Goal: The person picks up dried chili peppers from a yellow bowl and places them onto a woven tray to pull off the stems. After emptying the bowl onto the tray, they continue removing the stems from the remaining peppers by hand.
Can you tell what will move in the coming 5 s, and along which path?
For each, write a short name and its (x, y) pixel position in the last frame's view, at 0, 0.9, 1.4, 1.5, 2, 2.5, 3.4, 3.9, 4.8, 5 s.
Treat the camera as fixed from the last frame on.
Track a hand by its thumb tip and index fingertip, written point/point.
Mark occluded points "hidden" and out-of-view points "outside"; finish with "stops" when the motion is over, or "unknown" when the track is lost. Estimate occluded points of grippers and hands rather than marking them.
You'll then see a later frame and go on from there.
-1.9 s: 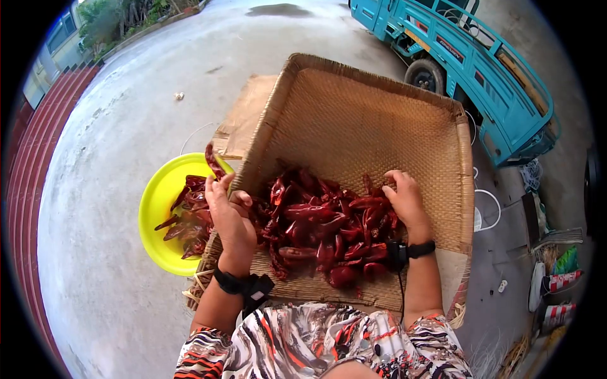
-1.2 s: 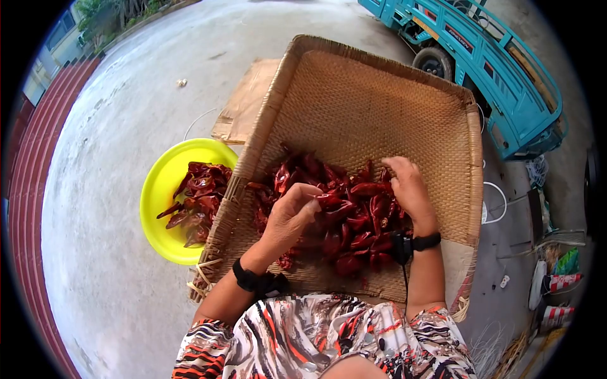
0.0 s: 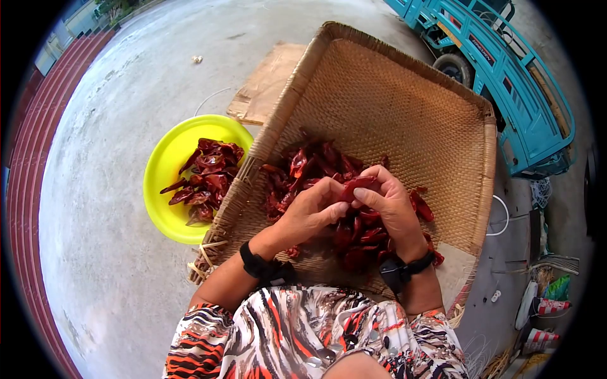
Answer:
dried red chili pepper: hidden (379, 172) (354, 178) (337, 158) hidden hidden hidden hidden hidden hidden
dried red chili pepper: hidden hidden hidden hidden (326, 182) (342, 187) (236, 161) stops
dried red chili pepper: hidden hidden hidden hidden hidden hidden (353, 178) (287, 137) hidden hidden
dried red chili pepper: hidden hidden hidden hidden hidden hidden hidden (344, 189) (352, 178) (350, 183)
left hand: (346, 202)/(346, 198) (323, 179)/(325, 174) (345, 204)/(346, 192) (327, 185)/(330, 177) (304, 162)/(303, 153) (327, 181)/(328, 187) (321, 173)/(322, 158) (261, 144)/(275, 146) (339, 189)/(335, 186) (336, 193)/(335, 196)
right hand: (358, 190)/(358, 178) (384, 185)/(387, 178) (355, 185)/(353, 179) (357, 177)/(355, 172) (349, 186)/(349, 177) (363, 176)/(356, 178) (369, 189)/(364, 180) (352, 190)/(351, 177) (374, 171)/(369, 164) (373, 172)/(366, 167)

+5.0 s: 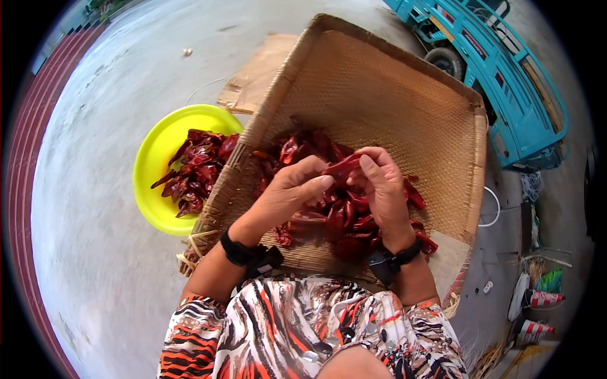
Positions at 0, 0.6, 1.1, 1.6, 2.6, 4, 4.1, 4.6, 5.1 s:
dried red chili pepper: hidden (412, 187) (364, 174) (238, 107) hidden hidden hidden hidden hidden
dried red chili pepper: hidden hidden hidden hidden hidden hidden hidden (348, 145) (307, 130)
left hand: (328, 178)/(327, 182) (221, 129)/(236, 124) (339, 184)/(340, 173) (233, 132)/(251, 132) (309, 157)/(304, 143) (286, 144)/(289, 147) (267, 136)/(270, 139) (292, 143)/(280, 120) (305, 154)/(310, 152)
right hand: (365, 157)/(358, 152) (413, 195)/(418, 183) (369, 173)/(370, 165) (346, 144)/(346, 139) (312, 169)/(308, 158) (322, 163)/(316, 145) (327, 162)/(321, 144) (351, 151)/(346, 145) (328, 146)/(321, 148)

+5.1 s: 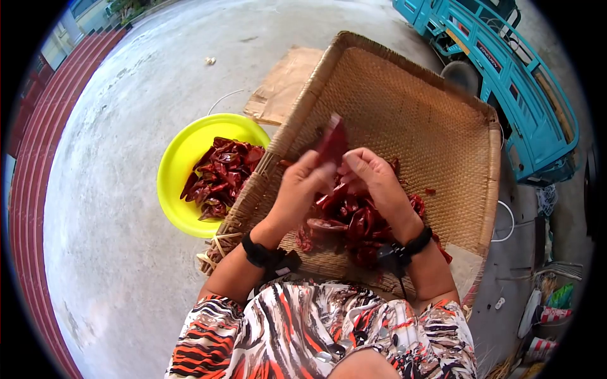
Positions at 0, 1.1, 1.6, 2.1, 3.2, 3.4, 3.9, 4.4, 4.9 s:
dried red chili pepper: hidden hidden hidden hidden hidden (334, 169) (330, 152) hidden hidden
dried red chili pepper: hidden hidden hidden hidden hidden hidden hidden (336, 171) (345, 154)
left hand: (330, 166)/(335, 164) (330, 163)/(333, 164) (287, 144)/(290, 140) (284, 142)/(310, 149) (301, 155)/(302, 146) (313, 159)/(313, 151) (320, 159)/(326, 161) (303, 152)/(306, 147) (335, 167)/(340, 168)
right hand: (351, 159)/(344, 160) (337, 158)/(333, 155) (361, 140)/(348, 146) (331, 151)/(327, 147) (341, 175)/(340, 163) (334, 173)/(336, 164) (333, 154)/(323, 157) (345, 178)/(338, 168) (357, 150)/(357, 136)

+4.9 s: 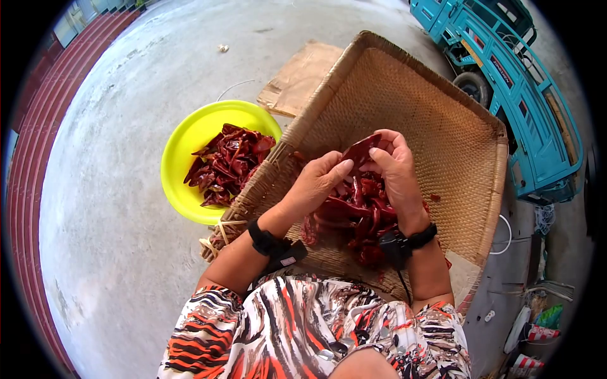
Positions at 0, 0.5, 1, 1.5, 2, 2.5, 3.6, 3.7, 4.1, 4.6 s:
dried red chili pepper: (360, 151) (237, 117) hidden hidden hidden hidden hidden hidden hidden hidden
dried red chili pepper: (340, 208) (335, 210) (353, 179) (297, 124) hidden hidden hidden hidden hidden hidden
dried red chili pepper: hidden hidden hidden hidden (376, 148) (368, 161) hidden hidden hidden hidden
dried red chili pepper: hidden hidden hidden hidden hidden hidden (362, 165) (359, 161) (352, 161) (261, 119)
left hand: (350, 162)/(353, 164) (246, 128)/(270, 120) (349, 166)/(349, 163) (274, 126)/(281, 125) (312, 141)/(315, 137) (357, 175)/(360, 175) (333, 162)/(335, 156) (336, 164)/(337, 158) (351, 175)/(350, 171) (267, 129)/(284, 126)
right hand: (372, 148)/(373, 134) (348, 198)/(349, 189) (363, 180)/(363, 176) (383, 154)/(382, 152) (372, 157)/(375, 148) (367, 161)/(363, 159) (365, 170)/(366, 161) (368, 163)/(368, 156) (356, 162)/(355, 160) (390, 160)/(388, 155)

